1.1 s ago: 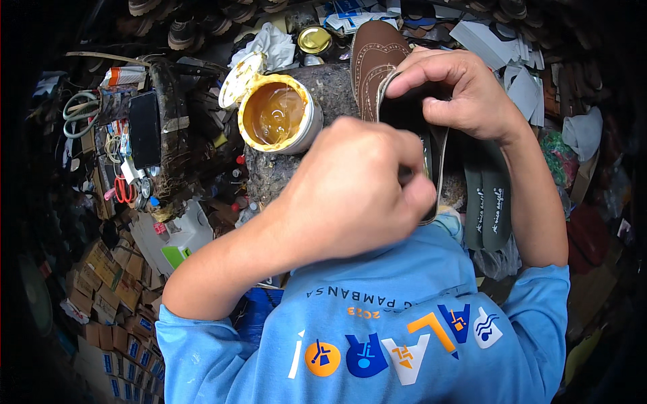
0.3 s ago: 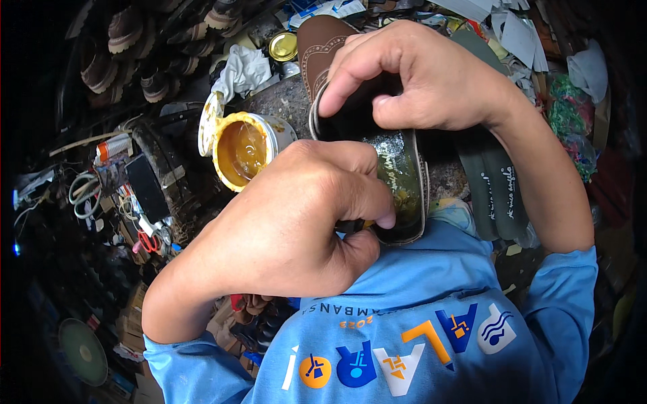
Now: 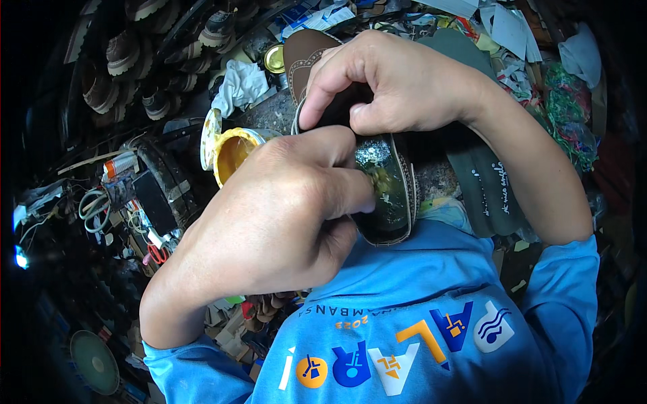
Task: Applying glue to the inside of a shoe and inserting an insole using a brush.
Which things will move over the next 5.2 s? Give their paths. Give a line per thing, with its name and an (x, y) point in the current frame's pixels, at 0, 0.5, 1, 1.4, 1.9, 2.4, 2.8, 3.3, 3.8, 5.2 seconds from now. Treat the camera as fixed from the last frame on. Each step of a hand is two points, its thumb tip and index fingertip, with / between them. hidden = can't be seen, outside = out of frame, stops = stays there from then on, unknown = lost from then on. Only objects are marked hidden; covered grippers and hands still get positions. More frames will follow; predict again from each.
small yellow glue brush: (374, 194) (368, 225) (361, 190) (350, 205) (348, 172) (348, 231) (339, 220) (335, 172) (361, 169) hidden
left hand: (321, 217)/(357, 208) (349, 266)/(377, 251) (369, 232)/(383, 214) (361, 241)/(377, 223) (358, 184)/(355, 177) (351, 234)/(368, 218) (336, 232)/(366, 217) (330, 222)/(356, 195) (367, 219)/(384, 195) unknown
right hand: (359, 118)/(312, 123) (366, 116)/(314, 116) (374, 111)/(323, 116) (374, 111)/(321, 114) (370, 113)/(316, 115) (370, 114)/(319, 116) (362, 118)/(314, 120) (367, 115)/(316, 117) (373, 112)/(323, 115) unknown

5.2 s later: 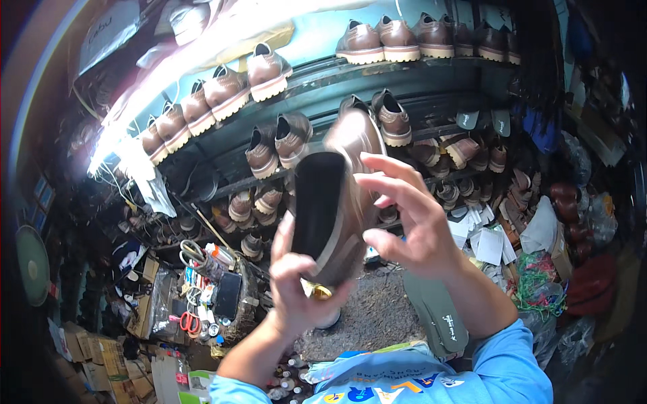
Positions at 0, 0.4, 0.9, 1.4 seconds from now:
brown leather brogue shoe: (334, 202) (298, 53) (293, 44) hidden
brown leather shoe with tan sole: (361, 43) (361, 43) (364, 47) (365, 65)
left hand: (350, 281)/(310, 256) (324, 66)/(296, 51) (369, 45)/(362, 22) (342, 73)/(347, 43)
right hand: (369, 236)/(362, 183) (442, 295)/(436, 268) (527, 314)/(497, 273) (561, 386)/outside

